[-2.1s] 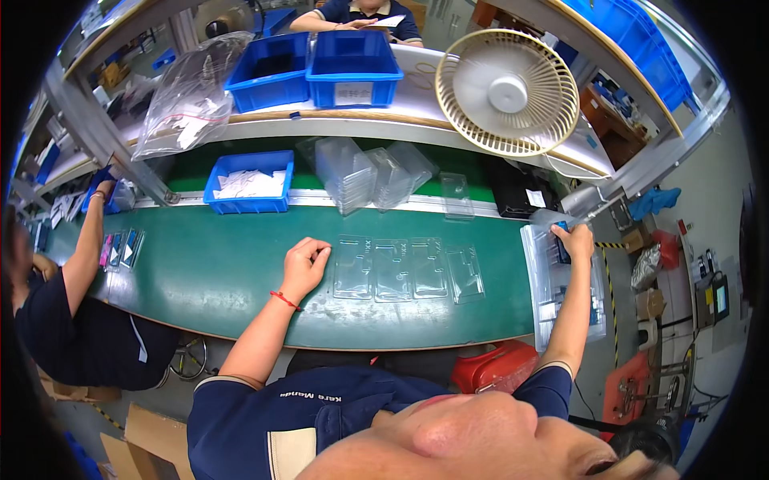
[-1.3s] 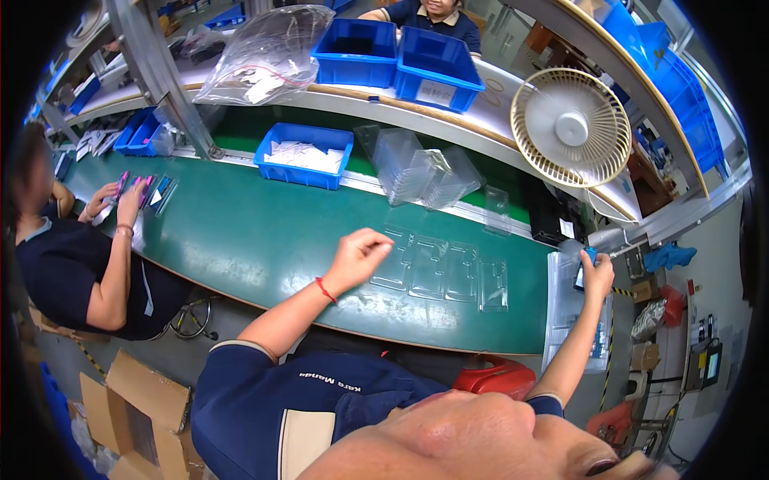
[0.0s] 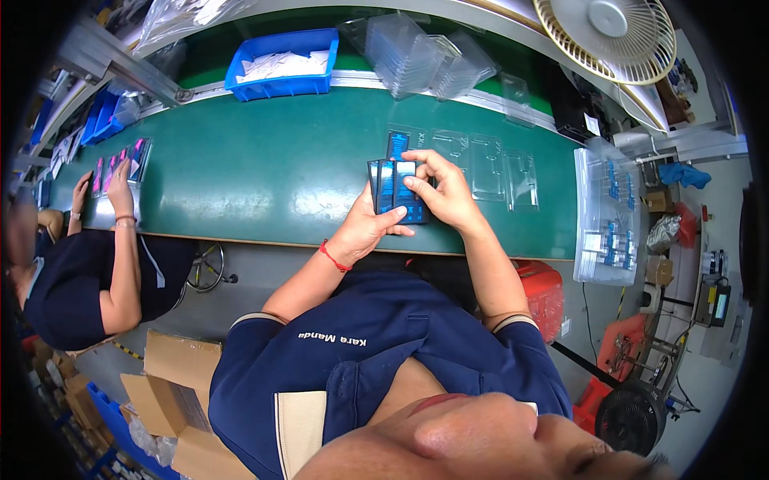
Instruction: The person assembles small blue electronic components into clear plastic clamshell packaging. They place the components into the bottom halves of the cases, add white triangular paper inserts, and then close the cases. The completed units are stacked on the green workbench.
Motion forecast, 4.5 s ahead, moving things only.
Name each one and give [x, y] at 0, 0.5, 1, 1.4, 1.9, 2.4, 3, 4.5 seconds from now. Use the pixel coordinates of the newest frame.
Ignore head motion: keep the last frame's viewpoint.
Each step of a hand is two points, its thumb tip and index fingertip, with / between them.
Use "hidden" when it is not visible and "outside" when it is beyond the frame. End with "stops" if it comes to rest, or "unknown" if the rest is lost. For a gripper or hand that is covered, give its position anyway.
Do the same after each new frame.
clear plastic blister case: [404, 154] [404, 154] [404, 154] [404, 154] [376, 157] [318, 158] stops
clear plastic blister case: [451, 152] [451, 152] [451, 152] [451, 152] [423, 167] [368, 168] stops
clear plastic blister case: [521, 181] [521, 181] [521, 181] [521, 181] [493, 181] [452, 166] stops
blue L-shaped battery: [398, 151] [398, 151] [398, 151] [398, 151] [374, 151] [317, 157] stops
blue L-shaped battery: [407, 192] [440, 167] [449, 165] [449, 165] [420, 162] [365, 168] stops
blue L-shaped battery: [387, 188] [400, 178] [479, 164] [409, 150] stops
blue L-shaped battery: [375, 186] [388, 179] [415, 182] [497, 181] [503, 178] [452, 165] [458, 167] [458, 167]
bunch of white paper triangles: hidden hidden hidden hidden hidden hidden [271, 66] [280, 152]
left hand: [401, 205]/[398, 173] [401, 195]/[401, 169] [412, 192]/[400, 155] [453, 207]/[444, 154] [426, 185]/[425, 150] [329, 128]/[321, 100] [276, 60]/[276, 58] [282, 151]/[279, 140]
right hand: [406, 183]/[405, 160] [434, 163]/[449, 141] [473, 163]/[487, 138] [468, 178]/[476, 183] [488, 177]/[501, 169] [451, 168]/[462, 160] [451, 168]/[460, 160] [321, 171]/[325, 165]

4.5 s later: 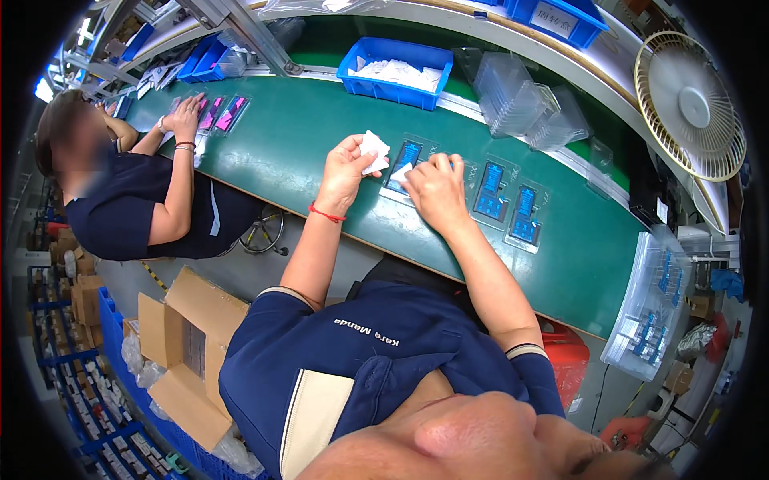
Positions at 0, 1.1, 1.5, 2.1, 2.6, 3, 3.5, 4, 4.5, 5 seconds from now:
clear plastic blister case: [406, 168] [406, 168] [406, 168] [406, 168] [394, 163] hidden hidden hidden hidden [237, 136]
clear plastic blister case: [451, 193] [451, 193] [451, 193] [451, 193] [434, 183] hidden hidden hidden [258, 142] [258, 142]
clear plastic blister case: [493, 191] [493, 191] [493, 191] [493, 191] [480, 184] [320, 140] [311, 140] [301, 140] [290, 140] [290, 140]
clear plastic blister case: [526, 215] [526, 215] [526, 215] [526, 215] [511, 198] [330, 146] [316, 146] stops
blue L-shaped battery: [449, 191] [449, 191] [449, 191] [449, 191] [433, 179] hidden hidden hidden hidden hidden
blue L-shaped battery: [490, 191] [490, 191] [490, 191] [490, 191] [478, 183] [321, 135] [311, 136] [300, 136] [289, 137] [289, 137]
blue L-shaped battery: [524, 215] [524, 215] [524, 215] [524, 215] [515, 196] [331, 144] [314, 143] stops
bunch of white paper triangles: [374, 151] [441, 185] [453, 185] [397, 72] hidden hidden hidden hidden hidden hidden
white paper triangle: [401, 174] [243, 142] stops
white paper triangle: hidden [452, 182] [490, 190] [489, 198] [473, 191] hidden hidden hidden [286, 144] [286, 144]
white paper triangle: hidden hidden hidden [527, 213] [508, 200] [317, 149] [311, 144] stops
large clear plastic tray: [651, 304] [651, 304] [651, 304] [651, 304] [651, 304] [651, 304] [651, 304] [654, 306] [668, 327] [556, 394]
left hand: [376, 151]/[376, 139] [447, 193]/[453, 150] [451, 194]/[461, 156] [410, 80]/[427, 66] [439, 197]/[431, 158] [284, 141]/[284, 118] [389, 144]/[400, 120] [478, 225]/[498, 216] stops
right hand: [407, 181]/[412, 177] [456, 181]/[451, 174] [492, 185]/[496, 182] [525, 224]/[533, 211] [474, 234]/[485, 184] [322, 181]/[326, 135] [623, 281]/[639, 280] [637, 311]/[653, 303] [655, 329]/[670, 319] [559, 377]/[562, 382]

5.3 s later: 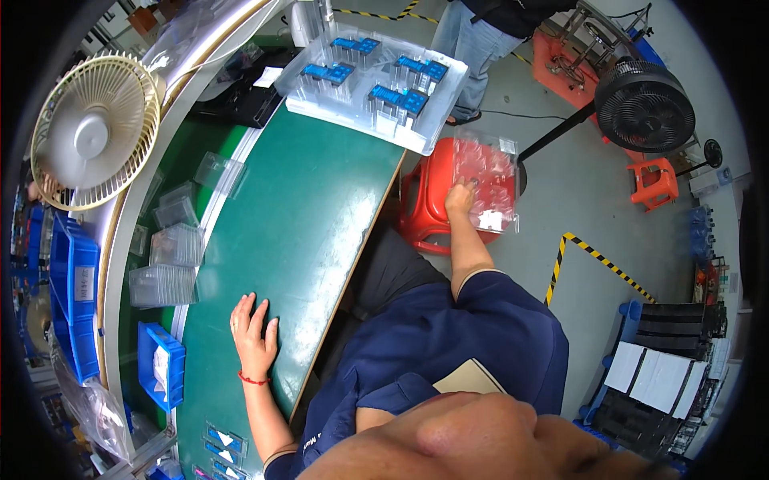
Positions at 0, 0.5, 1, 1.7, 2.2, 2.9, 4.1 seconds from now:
large clear plastic tray: [485, 182] [462, 193] stops
clear plastic blister case: hidden hidden hidden [239, 276] [287, 180] [310, 172] [310, 172]
clear plastic blister case: [221, 174] [221, 174] [215, 171] [240, 274] [254, 281] [248, 293] [256, 278]
left hand: [272, 321]/[264, 303] [282, 317]/[271, 302] [289, 314]/[276, 294] [248, 279]/[244, 275] [249, 285]/[254, 284] [240, 298]/[235, 286] [262, 288]/[267, 291]
right hand: [459, 183]/[465, 178] [550, 101]/[587, 119] [225, 183]/[223, 151] [265, 285]/[246, 264] [299, 200]/[295, 174] [264, 306]/[237, 275] [277, 298]/[244, 270]

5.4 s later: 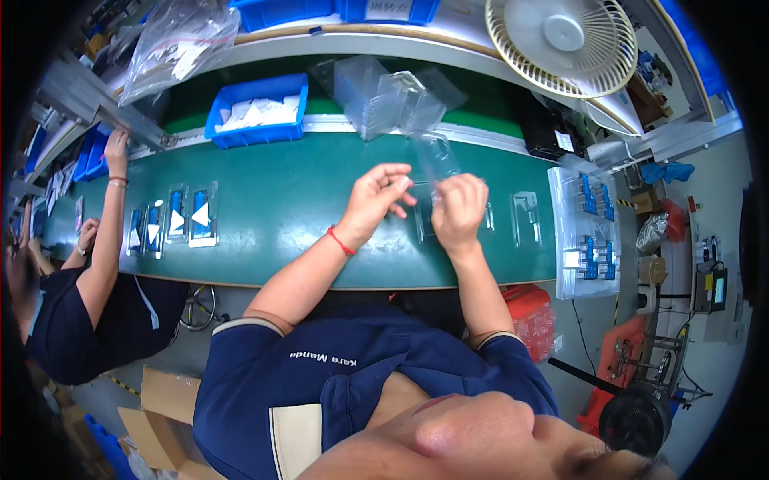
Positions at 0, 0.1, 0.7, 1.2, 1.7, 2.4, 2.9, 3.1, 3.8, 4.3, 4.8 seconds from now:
clear plastic blister case: [526, 218] [526, 218] [526, 218] [526, 218] [526, 218] [526, 218] [526, 218] [526, 218] [515, 219] [488, 210] [488, 210]
clear plastic blister case: [436, 162] [420, 177] [412, 190] [399, 188] [396, 190] [402, 193] [404, 184] [402, 177] [367, 203] stops
clear plastic blister case: [436, 162] [421, 177] [412, 190] [398, 188] [395, 190] [401, 193] [408, 177] [411, 171] [505, 147] stops
left hand: [404, 179]/[409, 170] [397, 176]/[401, 172] [399, 184]/[403, 172] [392, 180]/[399, 167] [390, 180]/[398, 168] [394, 181]/[402, 170] [394, 189]/[394, 183] [394, 191]/[392, 193] [324, 180]/[323, 194] [336, 192]/[327, 203] [333, 187]/[326, 198]
right hand: [437, 187]/[443, 186] [415, 205]/[420, 203] [406, 203]/[419, 156] [399, 202]/[407, 161] [403, 204]/[398, 167] [406, 208]/[400, 170] [389, 217]/[407, 162] [402, 208]/[417, 160] [518, 209]/[533, 203] [573, 224]/[587, 223] [605, 240]/[616, 250]

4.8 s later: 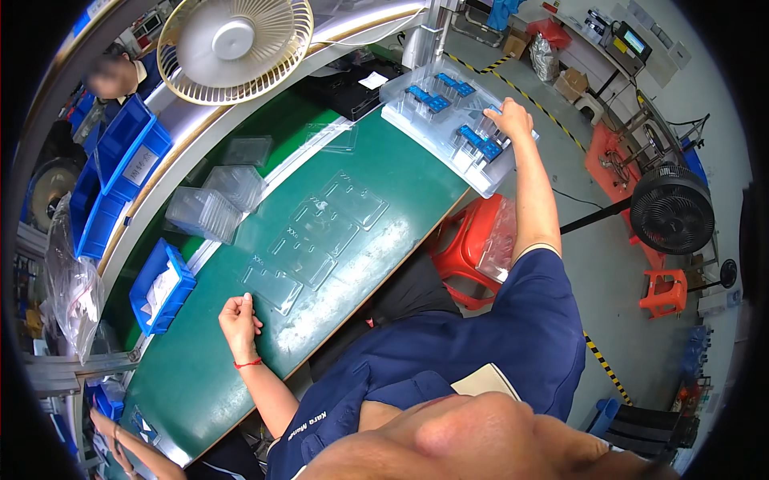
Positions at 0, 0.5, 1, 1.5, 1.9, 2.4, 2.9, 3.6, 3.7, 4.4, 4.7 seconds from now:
blue L-shaped battery: [500, 116] [486, 120] [449, 72] [443, 69] [417, 89] [361, 139] [261, 322] [264, 309] [263, 312] [283, 291] [296, 273]
blue L-shaped battery: [479, 143] [471, 130] [449, 72] [442, 69] [417, 89] [360, 139] [266, 317] [270, 300] [270, 301] [330, 219] [276, 288]
blue L-shaped battery: [454, 85] [454, 85] [448, 74] [443, 69] [417, 89] [363, 138] [268, 314] [295, 255] [305, 247] [252, 317] [252, 317]
blue L-shaped battery: [427, 100] [427, 100] [427, 100] [427, 100] [424, 97] [358, 140] [269, 273] [257, 293] stops
left hand: [246, 292]/[250, 303] [249, 294]/[253, 303] [242, 290]/[247, 300] [243, 293]/[246, 300] [246, 292]/[249, 299] [294, 285]/[283, 268] [284, 323]/[271, 295] [285, 302]/[267, 283] [280, 306]/[261, 286] [310, 292]/[278, 271] [322, 282]/[285, 259]
right hand: [487, 111]/[506, 107] [457, 131]/[483, 125] [440, 77]/[460, 75] [434, 79]/[455, 67] [408, 98]/[431, 88] [351, 132]/[364, 132] [262, 263]/[259, 257] [285, 250]/[275, 232] [295, 245]/[286, 227] [323, 220]/[310, 201] [311, 260]/[304, 233]

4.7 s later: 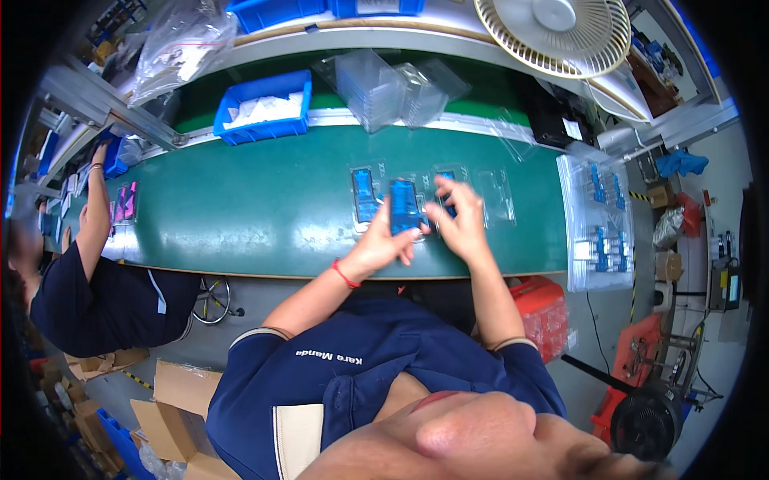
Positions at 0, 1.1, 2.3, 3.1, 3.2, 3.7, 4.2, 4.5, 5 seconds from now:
clear plastic blister case: [496, 197] [417, 202] stops
clear plastic blister case: [368, 196] [297, 179] stops
blue L-shaped battery: [405, 206] [414, 198] stops
bunch of white paper triangles: hidden hidden [242, 100] [247, 100] [248, 100] [291, 135] [320, 169] [323, 171] [327, 173]
left hand: [417, 233]/[401, 186] [313, 177]/[302, 146] [244, 92]/[243, 91] [253, 97]/[253, 92] [253, 97]/[255, 92] [301, 135]/[303, 126] [336, 171]/[334, 163] [337, 173]/[340, 162] [337, 170]/[343, 166]
right hand: [425, 208]/[438, 184] [409, 205]/[429, 185] [411, 206]/[427, 185] [413, 206]/[427, 185] [412, 207]/[428, 186] [399, 192]/[412, 174] [336, 173]/[342, 173] [334, 184]/[343, 179] [342, 179]/[346, 176]

